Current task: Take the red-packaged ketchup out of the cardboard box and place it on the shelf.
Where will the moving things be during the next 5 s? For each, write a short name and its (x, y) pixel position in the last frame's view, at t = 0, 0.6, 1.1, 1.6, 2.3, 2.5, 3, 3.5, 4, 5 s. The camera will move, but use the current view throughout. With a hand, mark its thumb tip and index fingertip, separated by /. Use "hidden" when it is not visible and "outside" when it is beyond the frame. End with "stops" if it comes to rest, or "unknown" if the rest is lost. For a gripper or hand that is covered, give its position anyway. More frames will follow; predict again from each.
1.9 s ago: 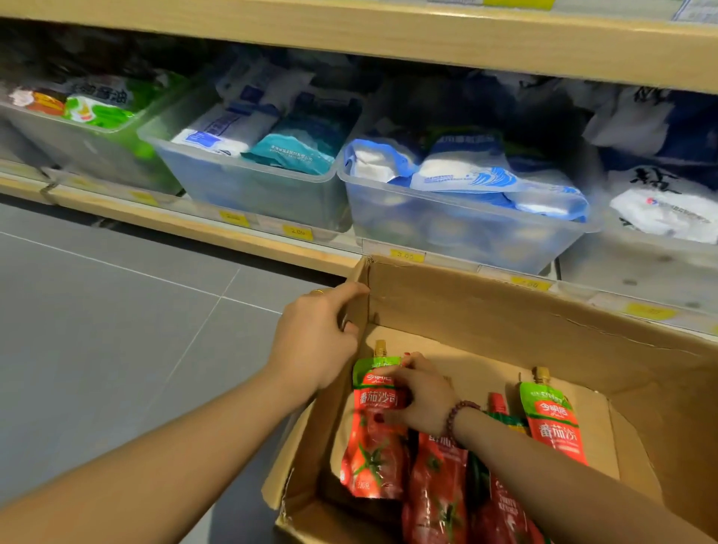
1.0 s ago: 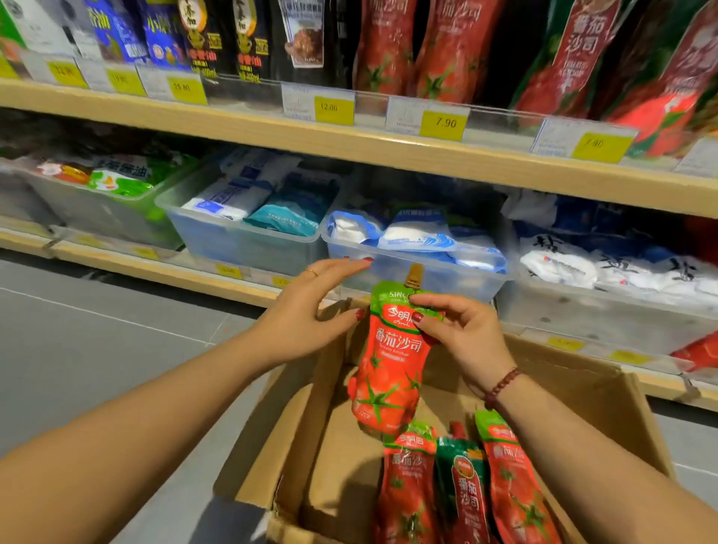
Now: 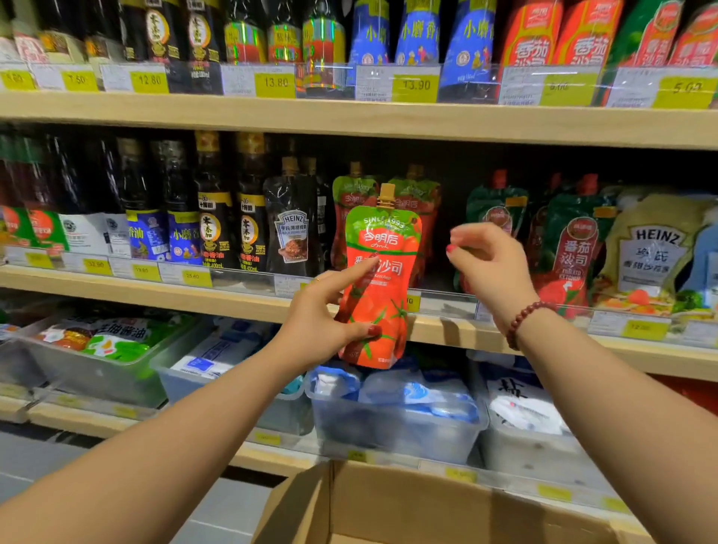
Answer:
red ketchup pouch with light green top: (378, 285) (358, 214) (353, 233) (352, 232) (351, 230) (350, 230) (341, 225) stops
red ketchup pouch with light green top: outside outside outside outside outside outside outside outside outside (396, 401)
left hand: (377, 329)/(376, 256) (358, 246)/(348, 188) (356, 270)/(347, 232) (365, 273)/(342, 215) (351, 272)/(337, 214) (353, 273)/(337, 214) (357, 390)/(356, 361) (312, 534)/(324, 502) (314, 529)/(327, 495) (401, 470)/(396, 385)
right hand: (448, 247)/(449, 231) (433, 294)/(432, 297) (433, 294)/(433, 299) (434, 293)/(433, 299) (434, 293)/(433, 299) (434, 294)/(434, 297) (414, 359)/(411, 345) outside outside (397, 358)/(395, 336)

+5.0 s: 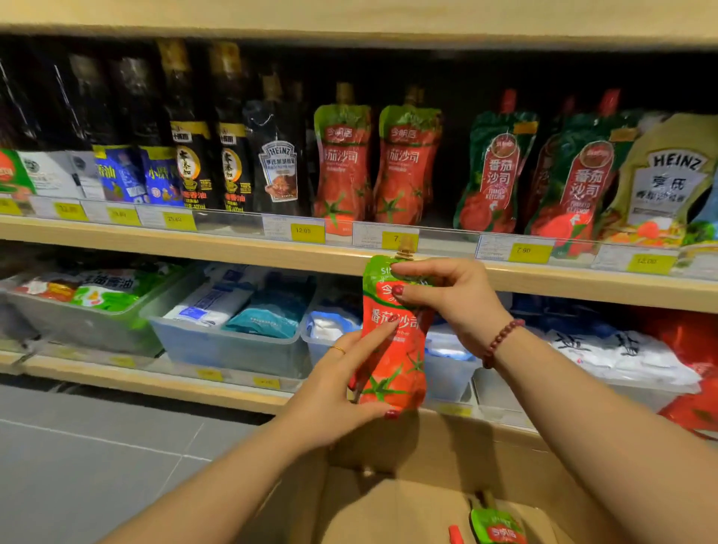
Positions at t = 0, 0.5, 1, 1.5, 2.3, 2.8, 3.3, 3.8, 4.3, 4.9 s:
red ketchup pouch with light green top: (395, 332) (377, 235) (390, 145) (405, 164) (397, 170) (399, 171) (399, 169) (397, 176) stops
red ketchup pouch with light green top: (499, 527) (499, 527) (499, 527) (499, 527) (499, 527) (499, 527) (499, 527) (499, 527) outside outside
left hand: (399, 402)/(394, 321) (382, 303)/(378, 215) (396, 213)/(389, 121) (408, 218)/(403, 139) (387, 203)/(383, 139) (389, 207)/(384, 136) (393, 217)/(384, 127) (390, 220)/(388, 193) (317, 450)/(328, 428) (316, 440)/(331, 423)
right hand: (395, 294)/(393, 271) (453, 197)/(450, 184) (448, 236)/(445, 239) (448, 238)/(445, 239) (450, 238)/(447, 240) (448, 236)/(445, 239) (449, 235)/(447, 238) (467, 272)/(460, 250) (491, 527)/(479, 497) outside/(472, 522)

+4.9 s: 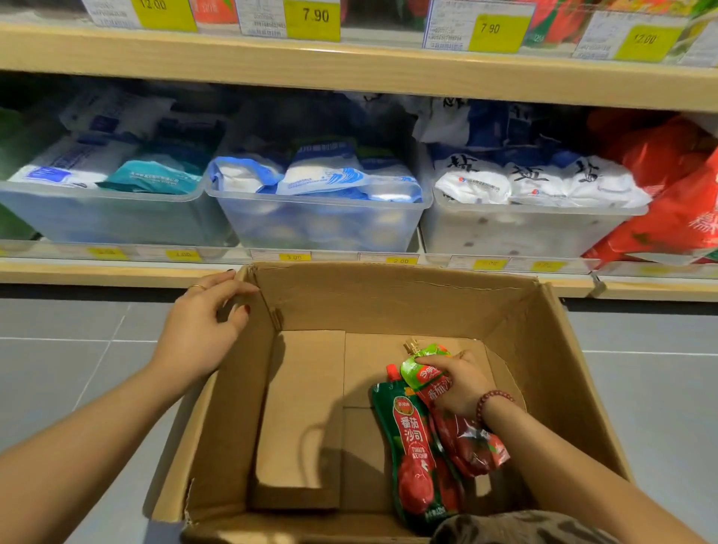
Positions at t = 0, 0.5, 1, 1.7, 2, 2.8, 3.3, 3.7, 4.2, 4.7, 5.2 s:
red ketchup pouch with light green top: (453, 413) (421, 355) outside outside outside outside outside outside outside outside outside
left hand: (243, 305)/(258, 286) (249, 307)/(257, 275) (345, 187)/(279, 0) outside outside outside outside outside outside outside outside
right hand: (429, 401)/(416, 358) (405, 346)/(401, 298) (281, 42)/outside outside/(344, 18) outside/(343, 17) (346, 5)/(347, 18) stops

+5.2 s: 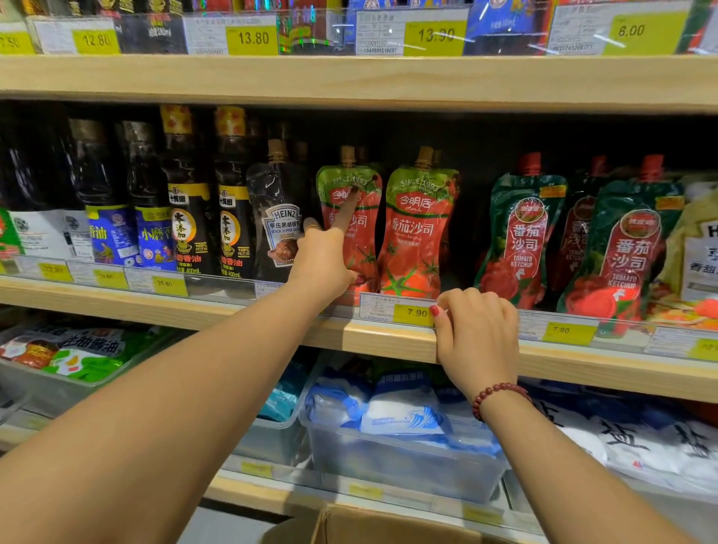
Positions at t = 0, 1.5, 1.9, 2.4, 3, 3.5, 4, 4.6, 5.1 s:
dark green ketchup pouch with red cap: hidden outside outside outside (544, 411) (577, 327) (560, 219) (523, 253) (518, 249)
left hand: (359, 274)/(343, 212) outside outside outside (589, 449)/(615, 355) (516, 316)/(512, 264) (500, 321)/(497, 308) (501, 320)/(499, 311) (498, 321)/(493, 308)
right hand: (439, 307)/(441, 314) outside outside outside (591, 436)/(582, 429) (614, 326)/(615, 324) (583, 214)/(592, 211) (532, 262)/(564, 260) (525, 293)/(535, 233)

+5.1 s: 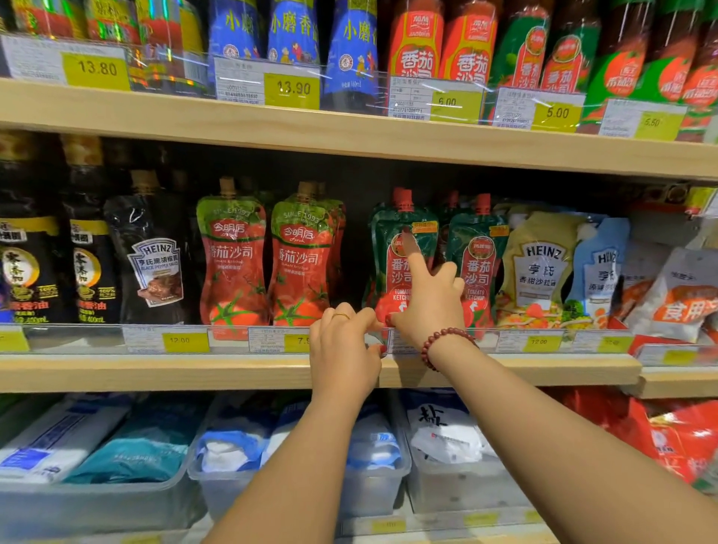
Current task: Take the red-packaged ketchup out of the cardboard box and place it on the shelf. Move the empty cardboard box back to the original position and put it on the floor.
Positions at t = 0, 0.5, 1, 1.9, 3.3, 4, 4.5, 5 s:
dark green ketchup pouch with red cap: (403, 269) (404, 268) (401, 276) (385, 329) (385, 329) (385, 329) hidden hidden
left hand: (382, 339)/(376, 328) (381, 339)/(373, 333) (380, 340)/(374, 332) outside (518, 457)/(535, 315) unknown
right hand: (403, 311)/(406, 258) (401, 310)/(408, 259) (412, 299)/(415, 260) outside unknown

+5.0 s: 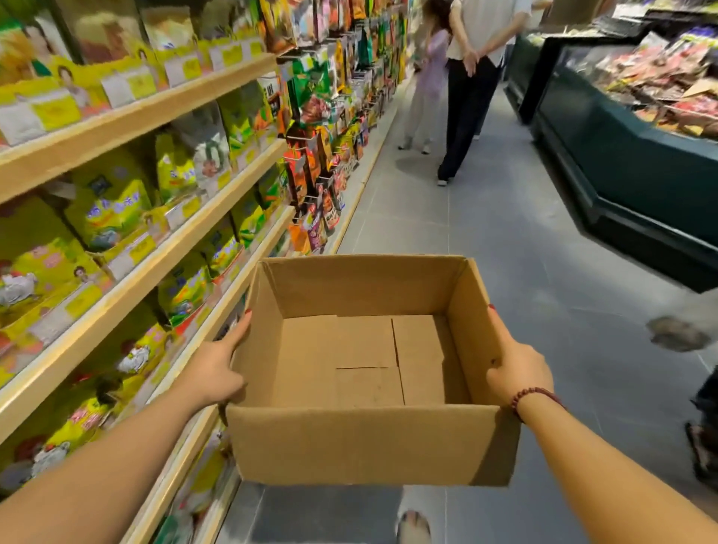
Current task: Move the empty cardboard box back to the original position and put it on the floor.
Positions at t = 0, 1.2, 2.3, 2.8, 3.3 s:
open brown cardboard box: (372, 368) (381, 214) (368, 291) (360, 315) (360, 319)
left hand: (242, 378)/(251, 309) (323, 248)/(309, 219) (366, 346)/(341, 330) (363, 363)/(340, 350) (365, 366)/(341, 353)
right hand: (499, 362)/(496, 300) (431, 196)/(420, 170) (380, 266)/(367, 252) (379, 290)/(365, 278) (386, 294)/(368, 282)

